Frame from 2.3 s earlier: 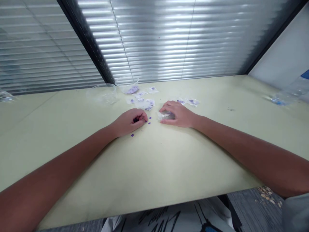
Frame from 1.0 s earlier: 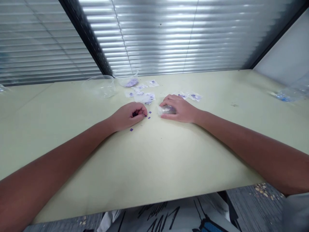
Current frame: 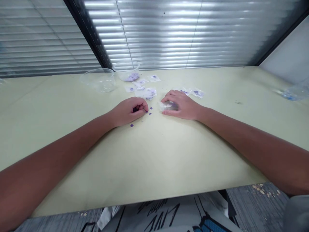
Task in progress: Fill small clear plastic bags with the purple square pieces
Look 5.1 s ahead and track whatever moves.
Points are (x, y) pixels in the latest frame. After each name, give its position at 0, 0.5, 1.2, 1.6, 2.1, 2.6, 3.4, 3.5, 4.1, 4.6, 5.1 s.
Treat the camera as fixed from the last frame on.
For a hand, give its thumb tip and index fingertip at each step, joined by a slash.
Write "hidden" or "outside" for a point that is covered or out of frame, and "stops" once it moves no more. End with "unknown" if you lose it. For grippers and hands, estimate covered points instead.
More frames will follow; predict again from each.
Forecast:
left hand: (144, 112)/(146, 113) (144, 112)/(146, 113) (144, 112)/(145, 113) (144, 112)/(145, 113) (143, 111)/(145, 113) (144, 112)/(145, 113) (144, 111)/(145, 113) (143, 112)/(145, 113) (143, 110)/(145, 110) (144, 106)/(144, 104) (142, 111)/(141, 108)
right hand: (163, 113)/(162, 105) (163, 113)/(162, 105) (162, 113)/(162, 106) (162, 113)/(162, 105) (162, 110)/(161, 104) (163, 112)/(162, 102) (162, 113)/(163, 105) (162, 113)/(163, 105) (161, 113)/(163, 105) (161, 112)/(163, 104) (163, 107)/(161, 96)

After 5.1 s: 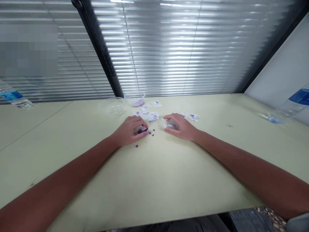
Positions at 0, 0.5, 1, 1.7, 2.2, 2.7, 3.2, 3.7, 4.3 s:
small clear plastic bag: (169, 124) (168, 127) (170, 128) (169, 127) (168, 128) (165, 131) (164, 135) stops
purple square piece: hidden hidden hidden (143, 128) (144, 122) (153, 128) (155, 134) (156, 136) (159, 138)
left hand: (147, 132)/(147, 130) (143, 126)/(144, 127) (145, 131)/(144, 130) (145, 128)/(141, 131) (146, 121)/(144, 125) (153, 128)/(153, 131) (155, 134)/(156, 136) (156, 136)/(156, 138) (145, 127)/(146, 129)
right hand: (165, 129)/(164, 120) (182, 105)/(171, 112) (167, 134)/(163, 124) (166, 133)/(165, 125) (165, 133)/(164, 124) (161, 139)/(158, 127) (159, 142)/(156, 131) (158, 144)/(155, 134) (159, 142)/(156, 132)

